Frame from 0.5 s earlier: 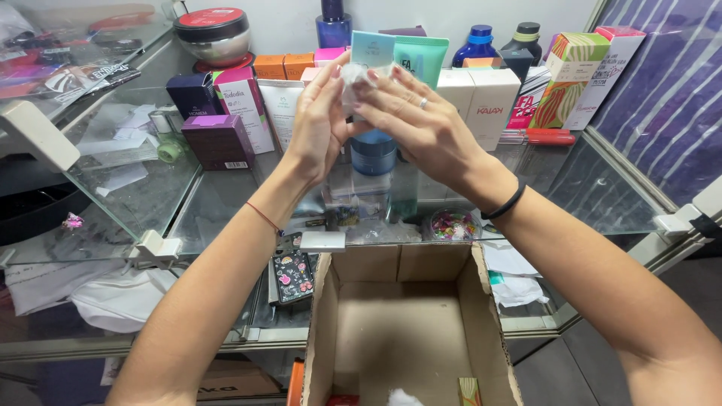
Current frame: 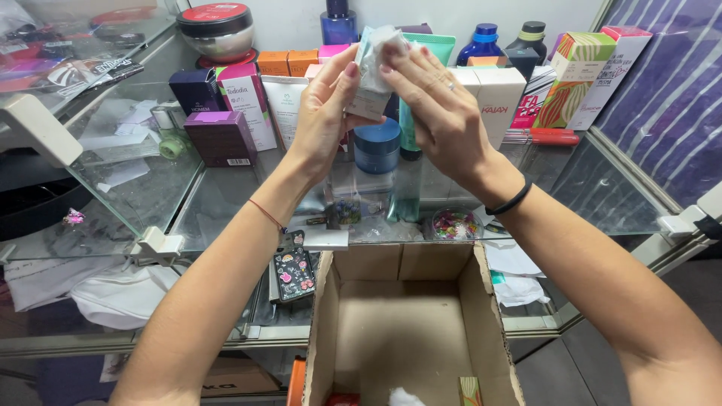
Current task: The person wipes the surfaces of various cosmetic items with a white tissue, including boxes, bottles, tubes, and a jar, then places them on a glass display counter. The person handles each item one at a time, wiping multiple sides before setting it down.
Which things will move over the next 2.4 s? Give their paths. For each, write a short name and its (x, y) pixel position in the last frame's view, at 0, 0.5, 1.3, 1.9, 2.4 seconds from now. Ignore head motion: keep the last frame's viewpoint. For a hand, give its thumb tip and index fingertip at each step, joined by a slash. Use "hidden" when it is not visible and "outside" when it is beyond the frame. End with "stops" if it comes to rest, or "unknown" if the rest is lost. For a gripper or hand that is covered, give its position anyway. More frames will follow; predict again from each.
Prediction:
white tissue: (386, 47) (414, 47) (352, 84) (392, 52) (401, 42)
left hand: (356, 69)/(367, 44) (366, 76)/(382, 50) (368, 85)/(388, 70) (368, 76)/(397, 64) (361, 78)/(394, 79)
right hand: (411, 92)/(387, 70) (432, 71)/(415, 48) (378, 119)/(358, 94) (409, 95)/(394, 66) (424, 80)/(399, 49)

